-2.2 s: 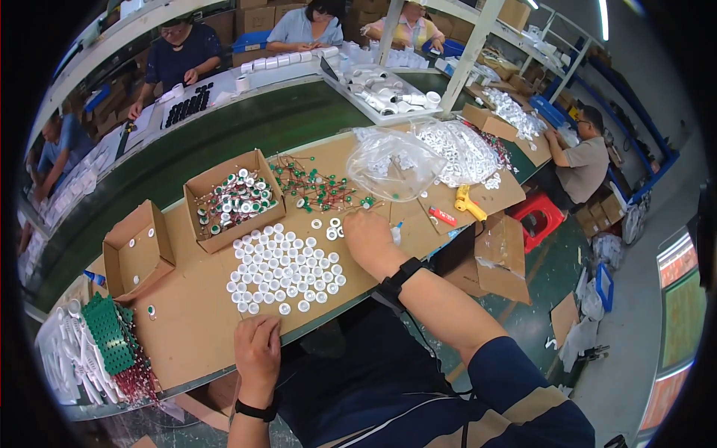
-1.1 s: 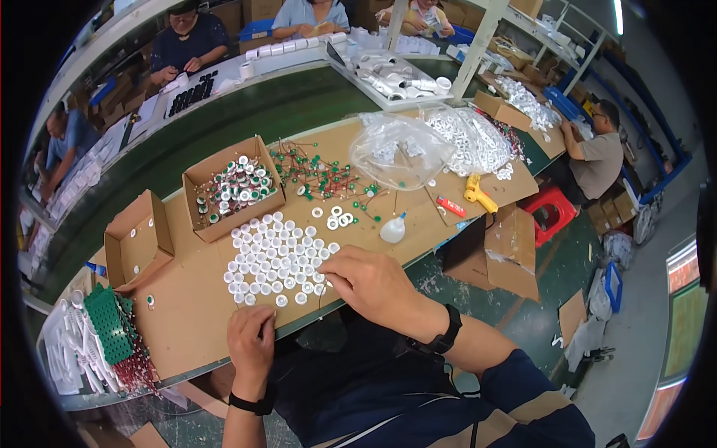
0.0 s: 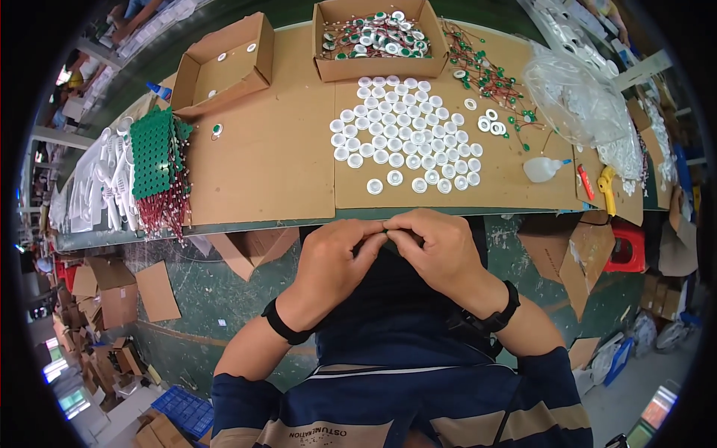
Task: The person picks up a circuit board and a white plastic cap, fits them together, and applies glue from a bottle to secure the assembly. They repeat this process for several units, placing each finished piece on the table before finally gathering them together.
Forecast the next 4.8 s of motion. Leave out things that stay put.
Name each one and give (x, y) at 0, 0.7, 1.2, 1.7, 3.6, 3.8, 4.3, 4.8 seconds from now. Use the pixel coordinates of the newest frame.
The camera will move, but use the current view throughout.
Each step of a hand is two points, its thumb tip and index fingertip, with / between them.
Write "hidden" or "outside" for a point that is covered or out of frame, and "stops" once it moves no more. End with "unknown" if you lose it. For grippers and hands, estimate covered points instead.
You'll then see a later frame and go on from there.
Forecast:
green round circuit board with wires: (385, 231) (358, 218) (345, 204) (349, 204) (372, 190) (373, 191) (372, 194) (371, 198)
left hand: (380, 238)/(378, 227) (352, 222)/(348, 220) (339, 209)/(338, 210) (343, 210)/(342, 212) (362, 203)/(361, 184) (363, 203)/(361, 188) stops
right hand: (391, 233)/(388, 221) (382, 198)/(376, 180) (378, 200)/(374, 189) (383, 199)/(378, 187) (381, 196)/(378, 182) (382, 197)/(380, 185) (380, 202)/(384, 192) (379, 205)/(382, 194)

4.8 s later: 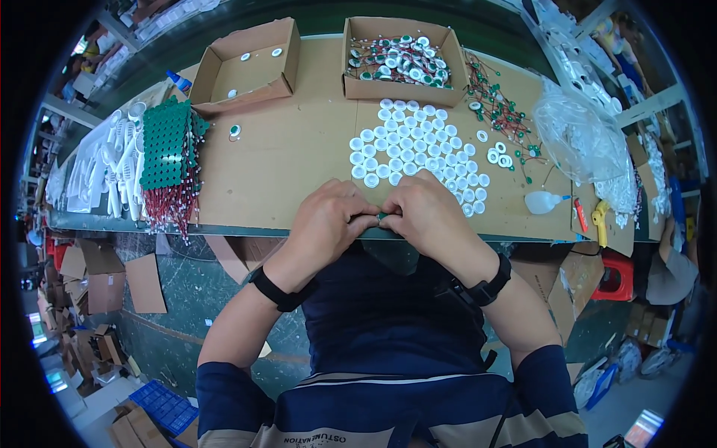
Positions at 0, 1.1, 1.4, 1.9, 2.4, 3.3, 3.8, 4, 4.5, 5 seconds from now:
glue bottle with blue tip: (542, 202) (542, 202) (542, 202) (542, 202) (542, 202) (452, 225) (444, 228) stops
right hand: (387, 224)/(391, 213) (394, 222)/(389, 214) (396, 225)/(390, 216) (398, 225)/(392, 214) (531, 242)/(548, 227) (447, 235)/(448, 213) (441, 234)/(441, 216) (441, 235)/(441, 216) (441, 234)/(442, 216) (439, 240)/(440, 222)

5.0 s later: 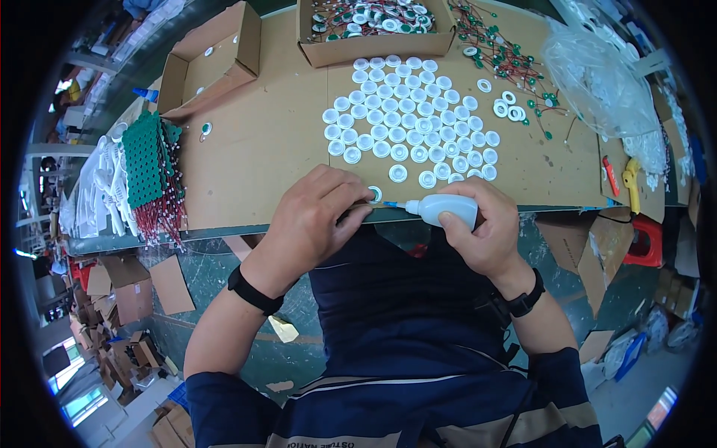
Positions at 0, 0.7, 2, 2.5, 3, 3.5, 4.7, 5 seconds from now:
green round circuit board with wires: (373, 194) (373, 194) (366, 195) (281, 190) (217, 147) (210, 142) (203, 141) (203, 141)
white plastic cap: (374, 194) (374, 194) (367, 195) (282, 190) (218, 147) (211, 142) (203, 142) (203, 142)
glue bottle with blue tip: (445, 209) (446, 212) (567, 159) (566, 156) (567, 160) (567, 158) (570, 151) (578, 152)
left hand: (360, 210)/(365, 195) (361, 209)/(365, 193) (337, 204)/(353, 197) (266, 203)/(275, 196) (212, 159)/(214, 153) (207, 155)/(208, 148) (227, 183)/(226, 173) (329, 183)/(331, 164)
right hand: (442, 217)/(442, 195) (447, 218)/(446, 196) (557, 163)/(571, 151) (557, 163)/(571, 151) (559, 165)/(572, 153) (558, 165)/(570, 152) (559, 158)/(573, 145) (580, 173)/(593, 161)

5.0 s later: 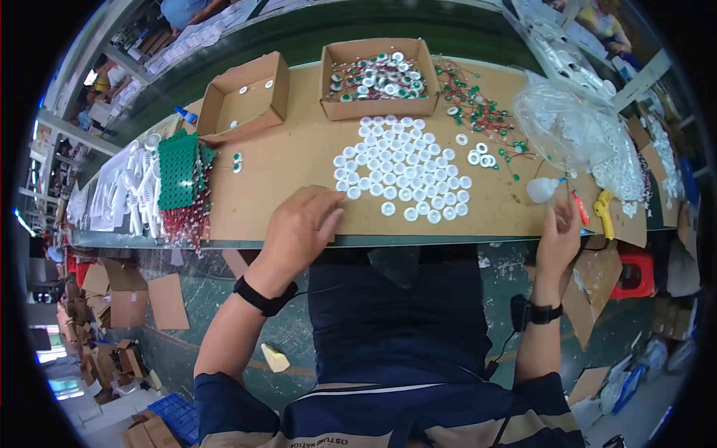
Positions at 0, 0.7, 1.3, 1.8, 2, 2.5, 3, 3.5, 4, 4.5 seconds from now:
green round circuit board with wires: (515, 177) (515, 177) (491, 158) (482, 193) (474, 200) (390, 239) (365, 259) (345, 255) (333, 243) (343, 242)
white plastic cap: (354, 193) (363, 219) (373, 218) (373, 214) (374, 215) (372, 215) (372, 215) (374, 216) (368, 220) (369, 219)
left hand: (332, 216)/(334, 201) (360, 230)/(357, 224) (370, 230)/(367, 223) (369, 225)/(366, 218) (372, 224)/(368, 214) (396, 247)/(399, 235) (375, 263)/(380, 256) (349, 257)/(352, 251) (341, 246)/(345, 239) (351, 245)/(353, 233)
right hand: (548, 209)/(561, 197) (504, 181)/(506, 177) (502, 185)/(500, 174) (481, 193)/(478, 184) (472, 198)/(468, 187) (411, 247)/(409, 231) (387, 260)/(382, 252) (385, 226)/(378, 209) (376, 231)/(377, 213) (373, 252)/(373, 243)

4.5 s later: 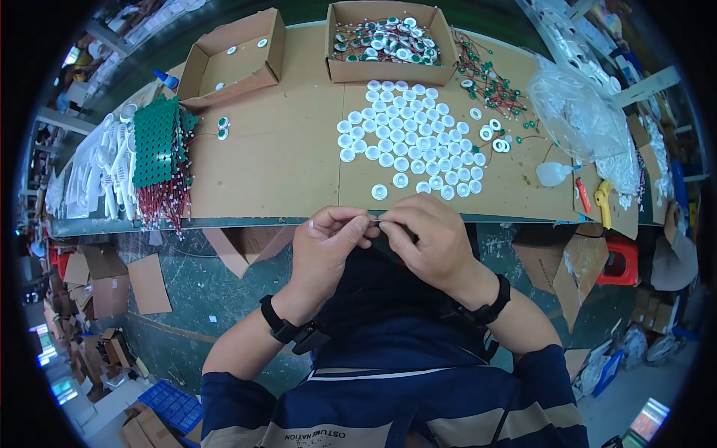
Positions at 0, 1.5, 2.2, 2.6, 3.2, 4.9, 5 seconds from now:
green round circuit board with wires: (375, 222) (393, 199) (384, 202) (381, 200) hidden (384, 199) (384, 199)
left hand: (358, 220)/(359, 207) (378, 211)/(377, 185) (374, 213)/(372, 193) (372, 210)/(370, 200) (374, 208)/(378, 200) (371, 215)/(380, 202) (370, 215)/(380, 202)
right hand: (385, 229)/(386, 219) (404, 205)/(392, 190) (394, 207)/(386, 192) (391, 208)/(384, 196) (391, 203)/(386, 196) (404, 221)/(395, 208) (405, 222)/(395, 208)

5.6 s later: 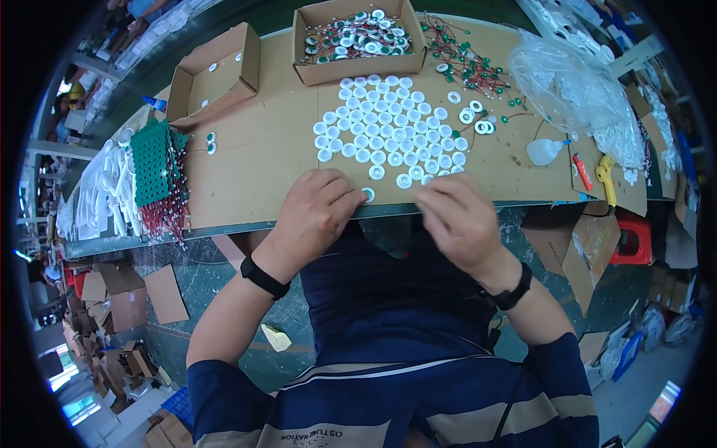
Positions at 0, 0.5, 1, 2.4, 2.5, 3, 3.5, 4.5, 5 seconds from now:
glue bottle with blue tip: (544, 151) (544, 151) (534, 156) (435, 182) (434, 182) (435, 182) stops
right hand: (426, 207)/(418, 193) (538, 167)/(571, 153) (514, 168)/(528, 145) (428, 188)/(427, 170) (428, 188)/(427, 170) (429, 189)/(427, 171) (428, 189)/(427, 171) (427, 196)/(424, 176) (433, 193)/(429, 175)

